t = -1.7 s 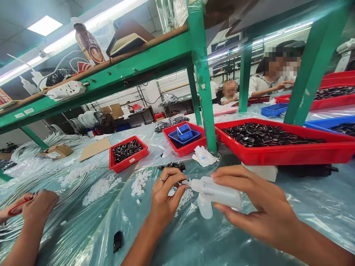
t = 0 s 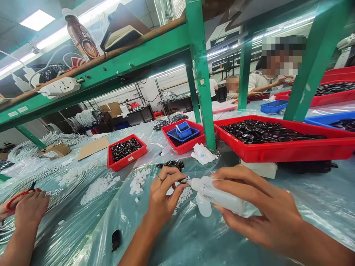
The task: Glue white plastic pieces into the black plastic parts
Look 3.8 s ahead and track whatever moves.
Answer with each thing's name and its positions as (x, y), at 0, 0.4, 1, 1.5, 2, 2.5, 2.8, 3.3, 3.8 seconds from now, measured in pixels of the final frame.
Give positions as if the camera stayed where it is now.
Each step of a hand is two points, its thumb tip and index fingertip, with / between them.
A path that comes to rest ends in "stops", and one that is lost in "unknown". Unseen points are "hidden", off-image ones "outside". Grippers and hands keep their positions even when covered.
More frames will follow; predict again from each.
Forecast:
translucent glue squeeze bottle: (219, 195) (220, 192) (220, 195) (229, 166) (223, 174) (220, 184) (220, 192) (233, 170) (211, 173)
black plastic shell: (182, 181) (183, 181) (183, 179) (182, 178) (181, 178) (182, 179) (183, 179) (183, 179) (165, 168)
left hand: (184, 181)/(187, 176) (185, 181)/(187, 176) (184, 180)/(186, 176) (183, 180)/(185, 176) (184, 180)/(185, 174) (184, 180)/(185, 175) (185, 181)/(185, 176) (185, 180)/(186, 176) (170, 168)/(171, 165)
right hand: (223, 193)/(214, 185) (224, 191)/(213, 178) (224, 197)/(209, 183) (227, 169)/(227, 158) (219, 178)/(219, 165) (217, 188)/(214, 175) (221, 191)/(213, 183) (227, 174)/(227, 159) (207, 176)/(208, 167)

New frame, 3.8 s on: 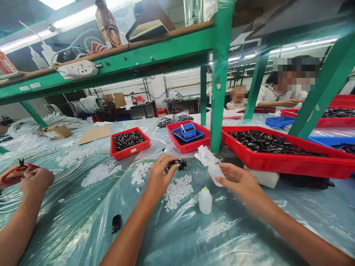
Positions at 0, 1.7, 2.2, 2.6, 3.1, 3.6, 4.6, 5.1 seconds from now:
black plastic shell: (172, 163) (155, 155) (164, 156) (159, 156) (161, 161) (162, 160) (167, 162) (165, 162)
small white plastic piece: hidden hidden hidden hidden (159, 157) (162, 156) (167, 157) (162, 158)
left hand: (178, 163)/(179, 161) (155, 156)/(157, 153) (163, 157)/(165, 152) (159, 157)/(162, 153) (163, 161)/(165, 157) (166, 158)/(169, 158) (170, 158)/(173, 163) (168, 157)/(172, 162)

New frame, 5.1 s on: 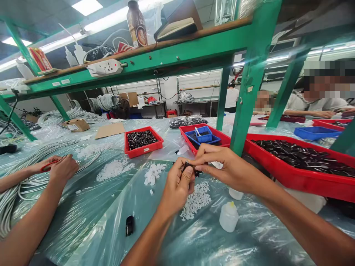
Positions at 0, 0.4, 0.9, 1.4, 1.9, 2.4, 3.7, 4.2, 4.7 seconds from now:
black plastic shell: (189, 168) (183, 173) (185, 172) (189, 171) (190, 170) (189, 170) (190, 173) hidden hidden
left hand: (195, 164)/(195, 169) (192, 167)/(186, 178) (195, 168)/(190, 176) (194, 169)/(193, 172) (193, 170)/(193, 169) (191, 170)/(193, 168) (197, 174)/(190, 158) (199, 177)/(198, 162) (184, 168)/(185, 169)
right hand: (195, 165)/(187, 168) (204, 175)/(197, 176) (208, 183)/(204, 185) (198, 165)/(200, 168) (198, 169)/(200, 169) (194, 168)/(198, 168) (200, 172)/(198, 170) unknown

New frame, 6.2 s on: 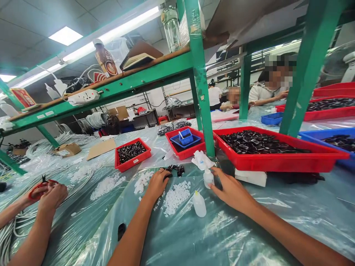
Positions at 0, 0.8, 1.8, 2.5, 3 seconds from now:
translucent glue squeeze bottle: (209, 178) (206, 179) (216, 166) (209, 176) (206, 180)
black plastic shell: (121, 231) (121, 231) (188, 171) (184, 180) (184, 181)
left hand: (166, 178)/(170, 173) (152, 177)/(155, 172) (186, 168)/(188, 164) (182, 175)/(188, 171) (181, 176)/(189, 172)
right hand: (211, 182)/(209, 171) (205, 184)/(205, 177) (217, 169)/(210, 161) (209, 181)/(204, 168) (205, 185)/(200, 171)

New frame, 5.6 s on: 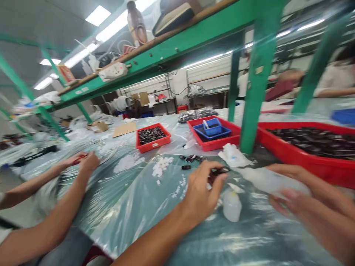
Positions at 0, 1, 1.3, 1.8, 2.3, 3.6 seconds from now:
translucent glue squeeze bottle: hidden (304, 213) (307, 217) (310, 219) (313, 222) (325, 236)
black plastic shell: (218, 172) (227, 183) (228, 184) (228, 184) (230, 185) (236, 187)
left hand: (226, 175)/(225, 168) (229, 184)/(238, 179) (231, 185)/(238, 180) (228, 184)/(238, 180) (230, 186)/(240, 182) (233, 188)/(240, 183)

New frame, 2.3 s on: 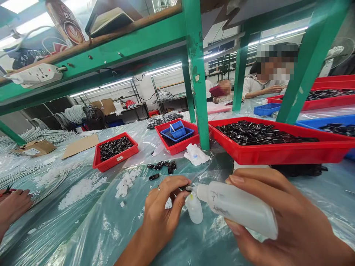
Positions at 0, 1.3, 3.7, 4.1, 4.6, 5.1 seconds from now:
translucent glue squeeze bottle: (240, 206) (248, 215) (204, 178) stops
black plastic shell: (182, 190) (187, 190) (156, 164) (143, 160) (135, 160) (145, 164)
left hand: (183, 190)/(189, 185) (185, 192)/(189, 185) (161, 163)/(161, 159) (144, 160)/(146, 159) (136, 162)/(137, 158) (147, 165)/(147, 163)
right hand: (232, 205)/(225, 180) (243, 214)/(233, 184) (208, 177)/(207, 159) (203, 173)/(194, 168) (173, 173)/(169, 177) (177, 181)/(175, 187)

